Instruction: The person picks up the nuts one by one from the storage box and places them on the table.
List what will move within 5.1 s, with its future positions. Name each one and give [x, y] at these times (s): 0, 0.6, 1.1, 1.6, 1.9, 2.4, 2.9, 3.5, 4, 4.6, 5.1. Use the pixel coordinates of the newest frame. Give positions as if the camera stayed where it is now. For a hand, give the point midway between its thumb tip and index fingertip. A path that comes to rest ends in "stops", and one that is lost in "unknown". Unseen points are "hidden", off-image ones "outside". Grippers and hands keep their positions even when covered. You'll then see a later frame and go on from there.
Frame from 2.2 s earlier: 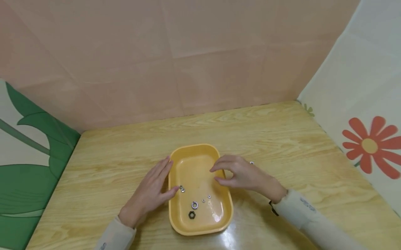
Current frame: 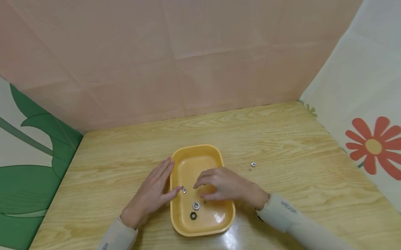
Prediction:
large silver nut: [196, 206] [196, 206] [196, 206] [196, 206] [197, 206] [197, 205] [196, 202] [194, 200] [195, 197] [200, 191] [205, 184]
right hand: [205, 193] [202, 199] [199, 203] [201, 207] [202, 210] [203, 208] [202, 206] [200, 204] [200, 201] [204, 196] [209, 189]

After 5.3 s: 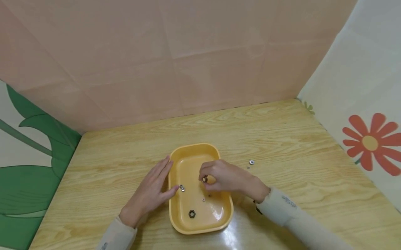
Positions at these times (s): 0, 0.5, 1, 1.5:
large silver nut: [205, 179] [211, 173] [217, 169] [228, 160]
right hand: [209, 184] [217, 177] [223, 173] [234, 164]

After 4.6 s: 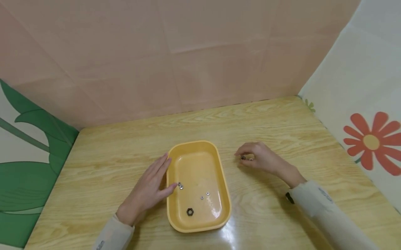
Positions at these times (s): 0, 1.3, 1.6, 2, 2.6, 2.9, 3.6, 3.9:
right hand: [245, 160] [230, 169] [228, 170] [225, 171] [218, 179] [215, 181] [214, 186] [213, 189]

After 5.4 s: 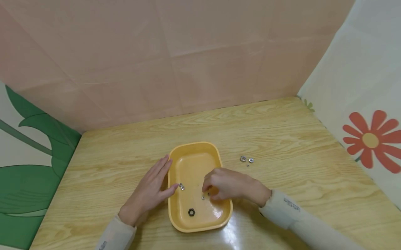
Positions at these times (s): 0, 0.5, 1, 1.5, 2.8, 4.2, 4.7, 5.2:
small silver nut: [209, 194] hidden hidden hidden hidden [205, 186] [205, 182] [210, 180]
right hand: [215, 197] [218, 196] [219, 195] [220, 194] [214, 197] [210, 191] [211, 186] [216, 182]

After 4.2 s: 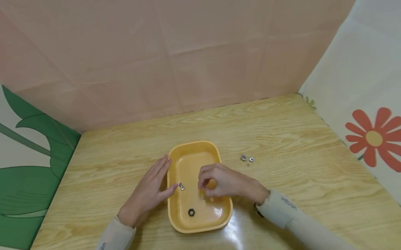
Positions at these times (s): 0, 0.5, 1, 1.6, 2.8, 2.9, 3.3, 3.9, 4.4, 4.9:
small silver nut: [204, 186] [205, 182] [210, 180] [216, 172] [238, 163] [241, 162] [248, 158] hidden hidden hidden
right hand: [210, 191] [211, 186] [216, 182] [224, 176] [245, 166] [247, 165] [253, 160] [259, 155] stops

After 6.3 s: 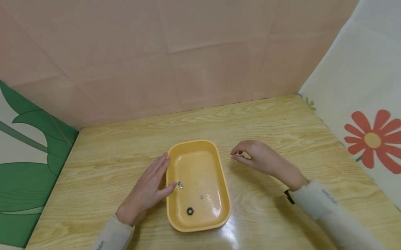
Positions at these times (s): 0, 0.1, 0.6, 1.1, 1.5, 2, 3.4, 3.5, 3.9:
right hand: [240, 157] [237, 159] [227, 169] [218, 177] [211, 183] [205, 191] [212, 200] stops

